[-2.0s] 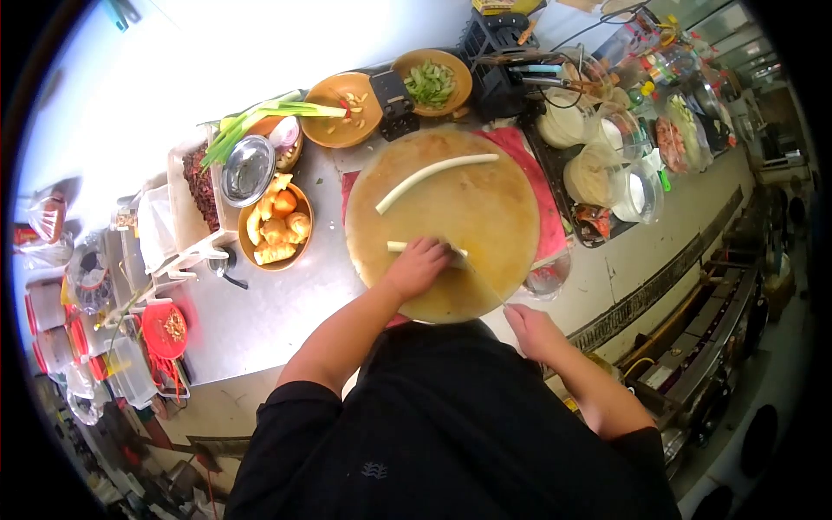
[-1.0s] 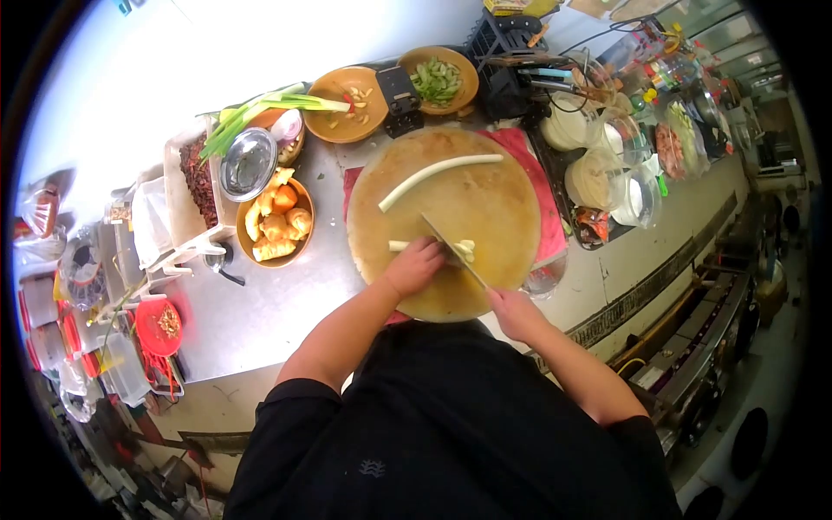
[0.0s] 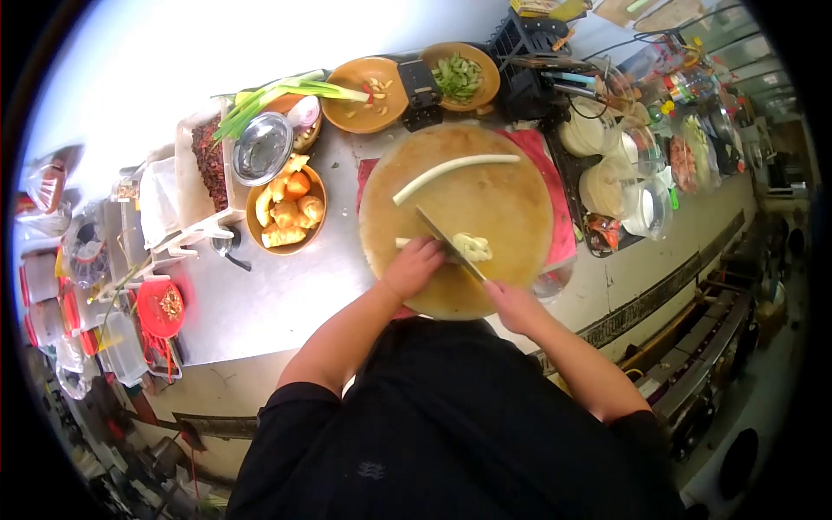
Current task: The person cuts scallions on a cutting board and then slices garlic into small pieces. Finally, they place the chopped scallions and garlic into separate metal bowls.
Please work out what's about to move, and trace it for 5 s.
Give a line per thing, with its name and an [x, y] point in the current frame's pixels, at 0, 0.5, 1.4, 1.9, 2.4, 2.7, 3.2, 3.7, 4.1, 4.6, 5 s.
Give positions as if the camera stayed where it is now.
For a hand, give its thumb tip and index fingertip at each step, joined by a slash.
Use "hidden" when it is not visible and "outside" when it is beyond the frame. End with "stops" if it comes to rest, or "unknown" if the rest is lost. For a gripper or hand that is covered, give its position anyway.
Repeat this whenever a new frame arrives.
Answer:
steel cleaver with wooden handle: [454, 248] [464, 263] [418, 240] [434, 260] [426, 262] [396, 239] [395, 244] [404, 259] [395, 244] [394, 240] [400, 255]
left hand: [431, 266]/[443, 253] [426, 265]/[437, 254] [418, 267]/[426, 255] [413, 267]/[420, 255] [411, 267]/[412, 255] [409, 267]/[411, 256] [403, 268]/[406, 257] [396, 266]/[400, 254] stops
right hand: [487, 289]/[487, 293] [499, 298]/[498, 296] [451, 274]/[456, 284] [467, 294]/[474, 300] [466, 296]/[472, 301] [425, 265]/[435, 272] [430, 274]/[438, 281] [439, 288]/[447, 292] [430, 273]/[437, 279] [428, 267]/[435, 273] [436, 282]/[448, 290]

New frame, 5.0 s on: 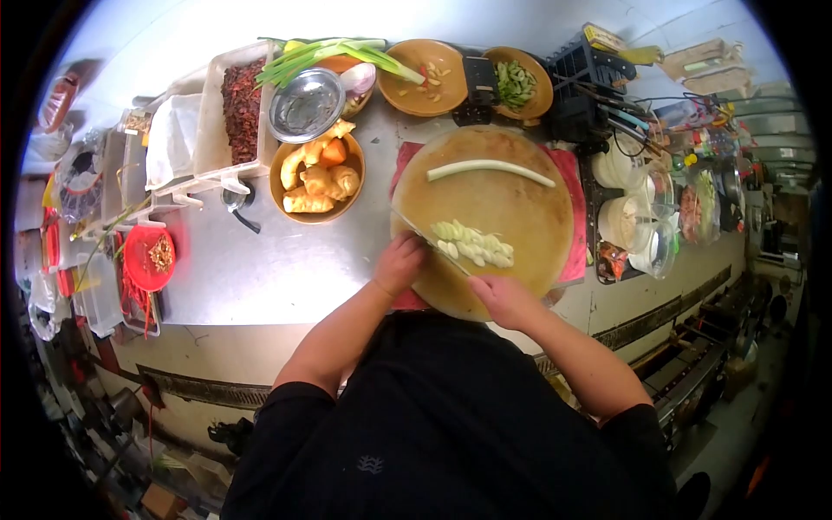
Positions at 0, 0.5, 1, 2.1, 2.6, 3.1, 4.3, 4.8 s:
steel cleaver with wooden handle: [435, 247] [425, 234] [547, 272] [589, 123] [606, 96] [524, 256] [522, 269] [518, 266]
short white scallion sections: [472, 244] [470, 244] [492, 253] [528, 85] [520, 84] stops
long curved white scallion stalk: [490, 164] [490, 164] [490, 164] [490, 164] [490, 164] [489, 215] [470, 244] [460, 242]
left hand: [421, 256]/[426, 249] [427, 257]/[430, 250] [489, 275]/[490, 226] [529, 62]/[517, 67] [543, 82]/[541, 58] [466, 230]/[473, 218] [479, 260]/[492, 244] [479, 262]/[489, 254]
right hand: [471, 282]/[475, 290] [453, 270]/[455, 273] [566, 310]/[548, 337] [597, 176]/[581, 205] [606, 157]/[591, 176] [543, 309]/[535, 307] [539, 316]/[527, 325] [539, 310]/[532, 312]

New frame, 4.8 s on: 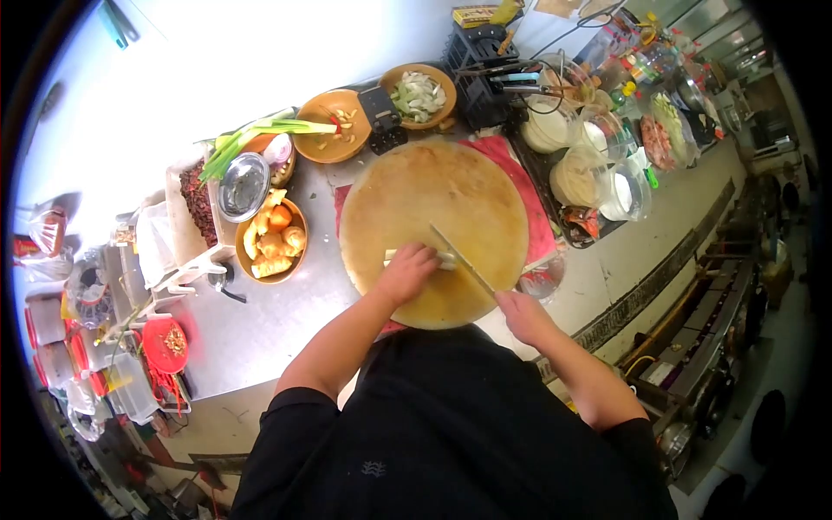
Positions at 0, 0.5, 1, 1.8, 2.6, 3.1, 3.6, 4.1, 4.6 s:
steel cleaver with wooden handle: [465, 263] [441, 255] [427, 246] [416, 250] [427, 264] [417, 263] [401, 255] [387, 252] [389, 255]
long curved white scallion stalk: [420, 259] [421, 258] [423, 255] [438, 256] [430, 256] [429, 257] [425, 257] stops
left hand: [429, 271]/[437, 261] [426, 271]/[435, 259] [423, 271]/[430, 259] [412, 275]/[419, 262] [405, 272]/[410, 257] [402, 271]/[407, 263] [396, 272]/[399, 262] [389, 270]/[391, 260] [385, 269]/[387, 260]
right hand: [498, 297]/[499, 302] [473, 284]/[477, 292] [459, 273]/[463, 281] [447, 278]/[451, 285] [461, 296]/[465, 308] [450, 294]/[456, 301] [435, 280]/[438, 290] [423, 280]/[430, 287] [424, 282]/[432, 291]

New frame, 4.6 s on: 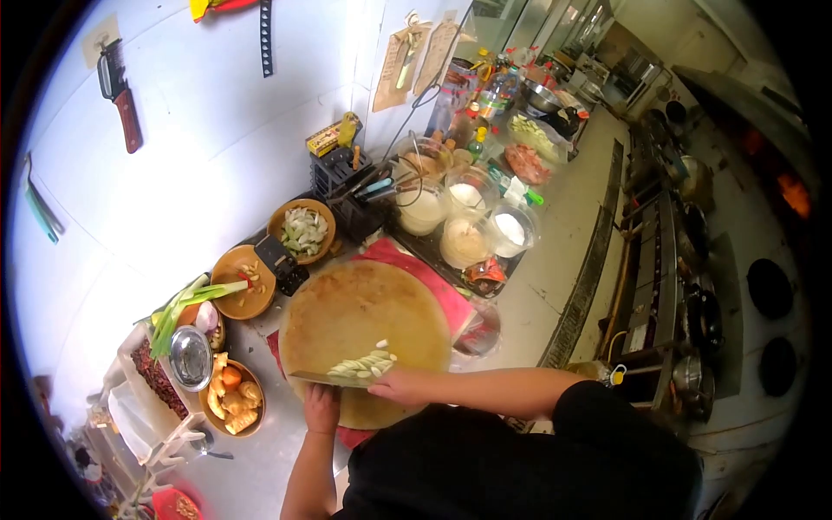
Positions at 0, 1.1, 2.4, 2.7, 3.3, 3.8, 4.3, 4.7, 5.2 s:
steel cleaver with wooden handle: [331, 380] [340, 391] [332, 391] [334, 392] [426, 342] [393, 360] [326, 247] [333, 244] [394, 315]
long curved white scallion stalk: [361, 365] [358, 367] [355, 367] [354, 368] [379, 360] [377, 346] [297, 222] [302, 229] [302, 229]
left hand: [335, 391]/[333, 383] [334, 396]/[330, 388] [322, 401]/[323, 393] [322, 401]/[324, 392] [383, 379]/[355, 346] [397, 350]/[370, 327] [303, 222]/[292, 222] [283, 198]/[284, 204] [312, 346]/[307, 342]
right hand: [369, 390]/[380, 393] [378, 401]/[388, 404] [369, 402]/[382, 404] [369, 405]/[383, 409] [459, 350]/[467, 379] [420, 358]/[437, 390] [355, 267]/[366, 299] [363, 280]/[369, 300] [432, 350]/[432, 334]

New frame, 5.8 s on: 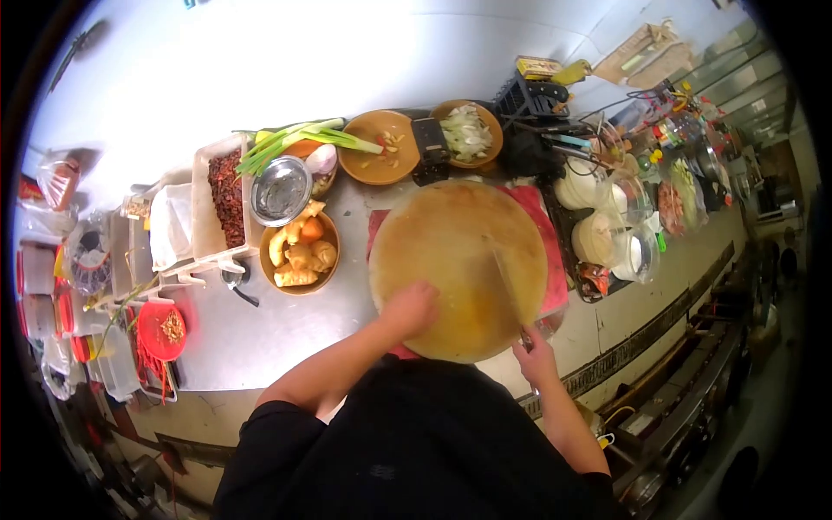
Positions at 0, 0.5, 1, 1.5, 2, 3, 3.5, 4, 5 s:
steel cleaver with wooden handle: [501, 286] [521, 312] [521, 311] [496, 303] [473, 314] [458, 299] [509, 304] [511, 303] [496, 304]
peeled garlic clove: hidden hidden hidden [454, 281] [442, 291] [445, 289] [469, 271] [477, 265] [475, 274]
left hand: [435, 312]/[433, 295] [504, 193]/[505, 179] [509, 177]/[507, 174] [447, 291]/[457, 280] [435, 304]/[444, 296] [436, 303]/[446, 295] [460, 270]/[464, 263] [473, 276]/[473, 269] [468, 289]/[472, 285]
right hand: [515, 343]/[523, 327] [524, 358]/[528, 345] [529, 358]/[531, 343] [521, 346]/[514, 344] [508, 348]/[503, 345] [489, 332]/[485, 329] [529, 337]/[523, 353] [531, 337]/[520, 352] [520, 338]/[515, 338]

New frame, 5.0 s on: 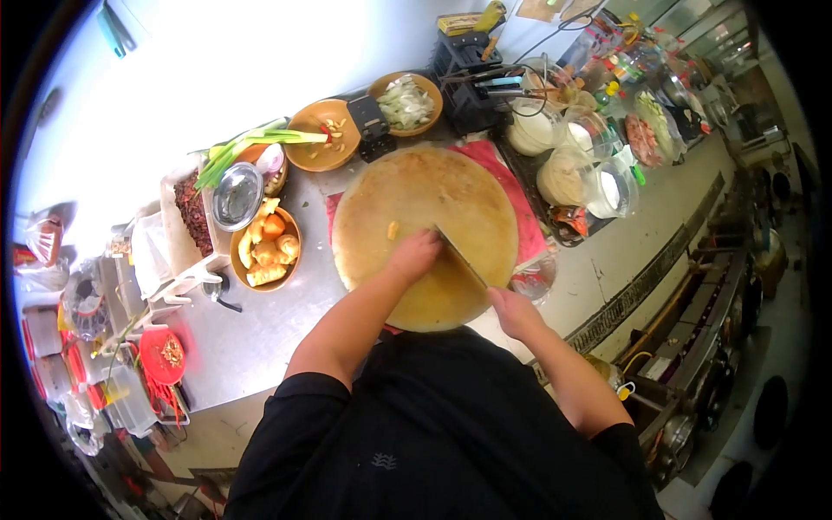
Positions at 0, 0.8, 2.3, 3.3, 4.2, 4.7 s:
steel cleaver with wooden handle: [463, 261] [459, 260] [463, 256] [457, 255] [455, 246] [460, 247]

